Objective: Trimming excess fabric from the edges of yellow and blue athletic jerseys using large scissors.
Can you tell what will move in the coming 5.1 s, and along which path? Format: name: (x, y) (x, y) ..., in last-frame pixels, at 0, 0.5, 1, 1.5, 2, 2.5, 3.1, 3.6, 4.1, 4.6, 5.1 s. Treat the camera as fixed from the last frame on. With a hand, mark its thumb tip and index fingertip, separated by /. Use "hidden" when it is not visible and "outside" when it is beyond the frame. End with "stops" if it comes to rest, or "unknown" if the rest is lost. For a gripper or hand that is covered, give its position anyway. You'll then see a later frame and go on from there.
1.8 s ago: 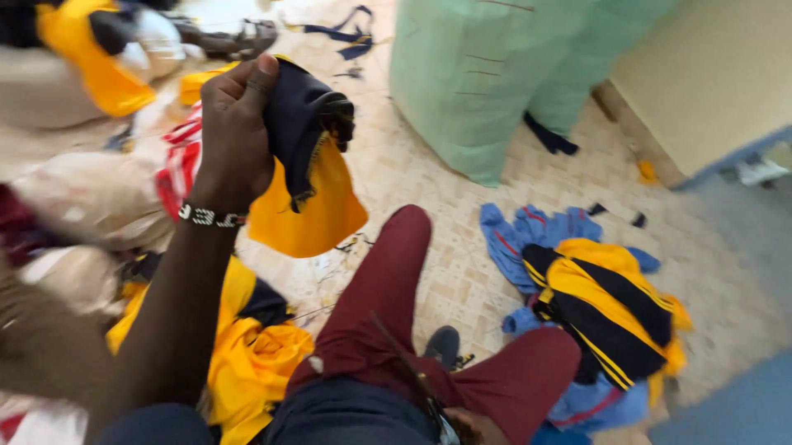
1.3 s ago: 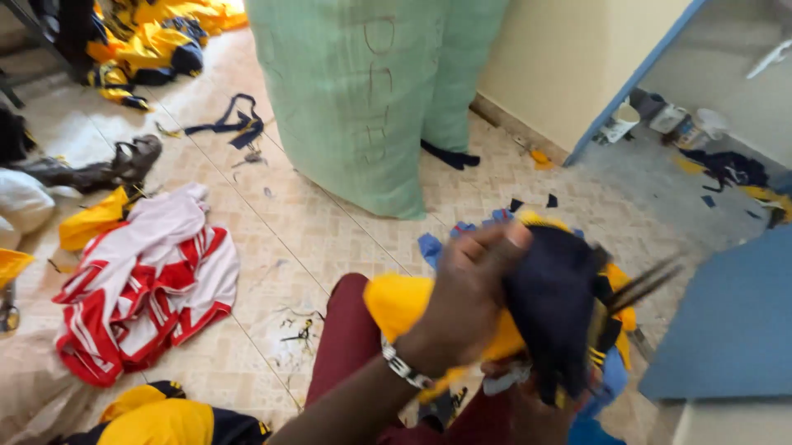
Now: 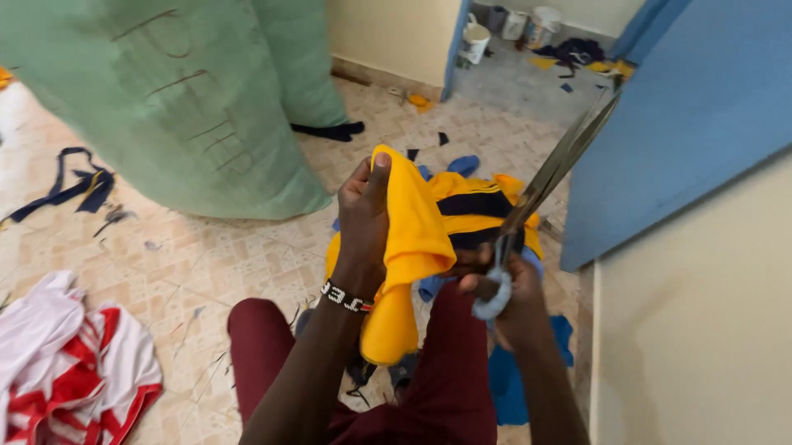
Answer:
large metal scissors with blue-wrapped handle: (535, 195) (585, 151) (527, 140) (523, 135) (586, 142) (584, 143) (766, 195) (516, 255) (333, 299) (390, 402) (397, 400)
yellow jersey with navy trim: (402, 253) (460, 271) (407, 253) (377, 241) (395, 222) (366, 254) (503, 233) (553, 311) (364, 387) (388, 375) (400, 366)
left hand: (383, 157)/(398, 171) (490, 264)/(469, 221) (374, 200)/(380, 200) (304, 195)/(302, 203) (265, 195)/(281, 205) (243, 206)/(230, 196) (350, 225)/(350, 222) (492, 426)/(503, 379) outside (333, 352)/(322, 339) (319, 339)/(326, 342)
right hand: (447, 275)/(476, 258) (499, 213)/(519, 207) (481, 205)/(498, 201) (486, 190)/(505, 188) (540, 198)/(551, 194) (540, 197)/(540, 194) (750, 179)/(763, 164) unknown

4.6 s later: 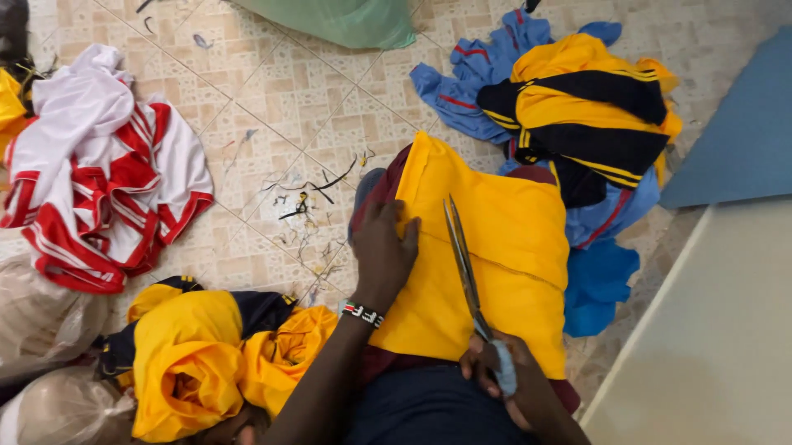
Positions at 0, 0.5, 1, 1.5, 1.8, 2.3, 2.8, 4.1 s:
large metal scissors with blue-wrapped handle: (471, 294) (482, 295) (463, 310) (445, 288) (458, 300) (474, 312) (475, 315) (457, 312)
yellow jersey with navy trim: (476, 266) (494, 260) (485, 257) (488, 258) stops
left hand: (418, 222)/(406, 203) (404, 202)/(413, 209) (391, 206)/(399, 209) (396, 209)/(405, 211) (390, 216)/(394, 210) (417, 223)/(409, 206) (402, 224)/(406, 231) (401, 225)/(403, 235)
right hand: (476, 341)/(475, 352) (492, 338)/(489, 353) (495, 342)/(494, 371) (480, 318)/(481, 347) (479, 334)/(488, 364) (498, 341)/(492, 370) (499, 348)/(496, 377) (493, 345)/(484, 369)

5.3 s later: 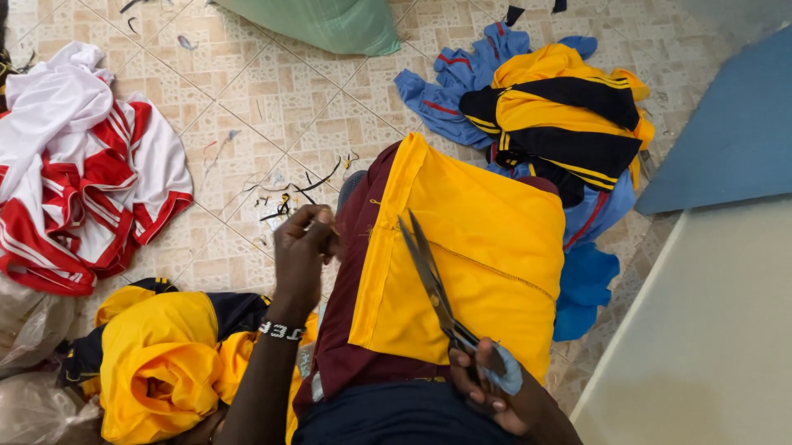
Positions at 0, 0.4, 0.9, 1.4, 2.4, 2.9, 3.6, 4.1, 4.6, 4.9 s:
large metal scissors with blue-wrapped handle: (442, 307) (440, 302) (443, 311) (442, 309) (423, 307) (422, 306) (416, 302) (432, 295) (433, 290) (459, 270)
left hand: (328, 214)/(332, 224) (293, 232)/(307, 196) (377, 228)/(383, 233) (374, 238)/(379, 238) (373, 234)/(374, 235) (376, 239)/(382, 240) (371, 239)/(379, 246) (262, 225)/(234, 207) (375, 253)/(363, 260) (391, 271)/(384, 277)
right hand: (484, 336)/(461, 367) (476, 332)/(457, 364) (477, 346)/(462, 380) (472, 348)/(461, 379) (475, 335)/(456, 366) (479, 330)/(458, 364) (457, 341)/(447, 360) (451, 333)/(446, 367) (430, 335)/(435, 352) (425, 314)/(444, 324)

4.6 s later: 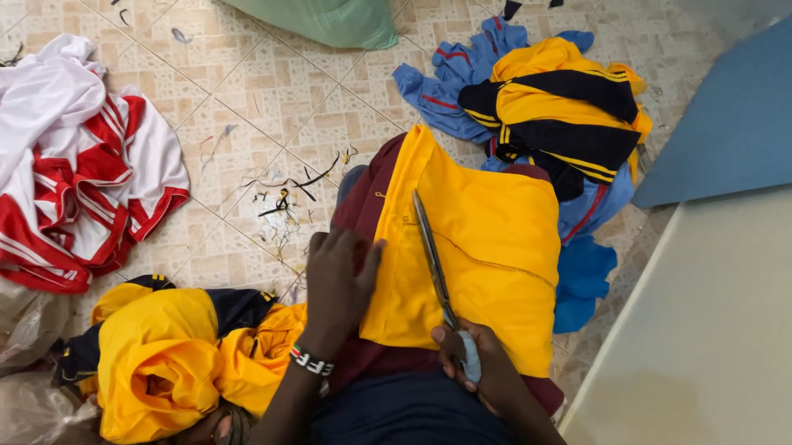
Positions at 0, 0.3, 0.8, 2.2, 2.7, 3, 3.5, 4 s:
large metal scissors with blue-wrapped handle: (439, 282) (467, 261) (548, 223) (585, 264) (599, 268) (626, 275) (521, 312) (434, 313)
yellow jersey with navy trim: (464, 257) (456, 256) (463, 240) (475, 253) (478, 253) (473, 264) (453, 278) (435, 265)
left hand: (381, 245)/(368, 252) (398, 263)/(391, 268) (458, 263)/(468, 260) (505, 260)/(514, 269) (509, 265)/(515, 276) (506, 280)/(511, 290) (489, 316)/(488, 311) (476, 300)/(472, 304)
right hand: (437, 327)/(442, 344) (433, 305)/(451, 316) (487, 270)/(510, 271) (542, 293)/(554, 309) (549, 299)/(559, 318) (554, 317)/(569, 334) (468, 371)/(488, 381) (419, 402)/(426, 396)

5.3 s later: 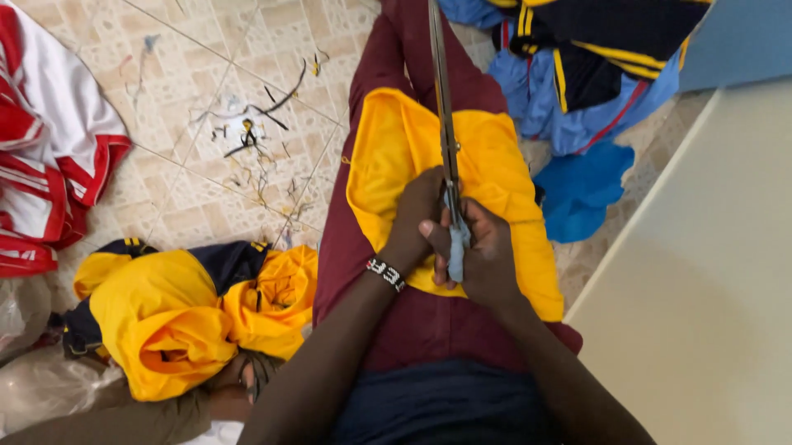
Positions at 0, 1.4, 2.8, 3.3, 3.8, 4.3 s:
large metal scissors with blue-wrapped handle: (449, 148) (477, 188) (505, 292) (528, 305) (523, 304) (596, 210)
yellow jersey with navy trim: (439, 192) (462, 223) (460, 226) (465, 223) (468, 227) (465, 233)
left hand: (454, 174)/(458, 191) (456, 188)/(463, 196) (471, 194)/(473, 208) (485, 224)/(489, 233) (494, 221)/(491, 237) (303, 220)/(291, 247)
right hand: (423, 229)/(438, 234) (458, 242)/(460, 248) (546, 352)/(526, 369) (587, 354)/(549, 379) (564, 360)/(543, 381) (543, 269)/(564, 270)

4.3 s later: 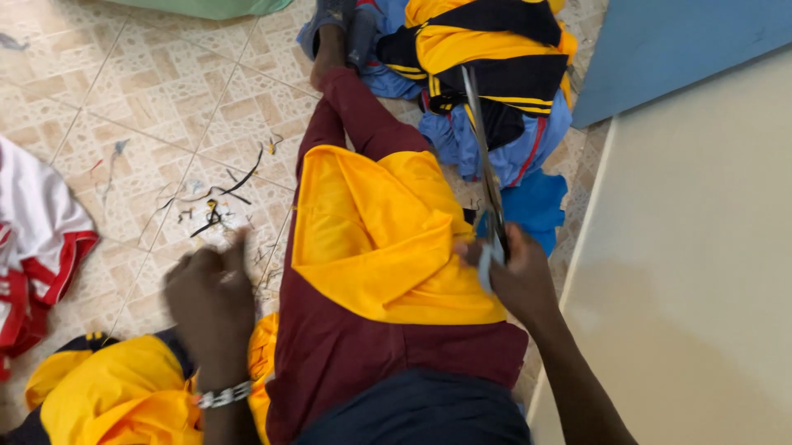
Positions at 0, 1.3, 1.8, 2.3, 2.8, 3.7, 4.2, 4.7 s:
large metal scissors with blue-wrapped handle: (491, 198) (467, 181) (505, 202) (500, 202) (431, 232) (500, 213) (384, 292) (382, 306)
yellow jersey with navy trim: (394, 237) (380, 221) (393, 236) (394, 240) (384, 239) (403, 250) (405, 249) (397, 252)
left hand: (247, 242)/(241, 273) (431, 241)/(419, 232) (374, 244)/(384, 255) (258, 275)/(249, 262) (317, 230)/(309, 229) (322, 250)/(330, 223) (313, 235)/(317, 235) (298, 244)/(307, 246)
right hand: (461, 254)/(484, 256) (435, 237)/(449, 234) (459, 262)/(487, 268) (468, 257)/(486, 262) (422, 299)/(446, 302) (461, 286)/(485, 284) (428, 328)/(421, 358) (441, 333)/(434, 366)

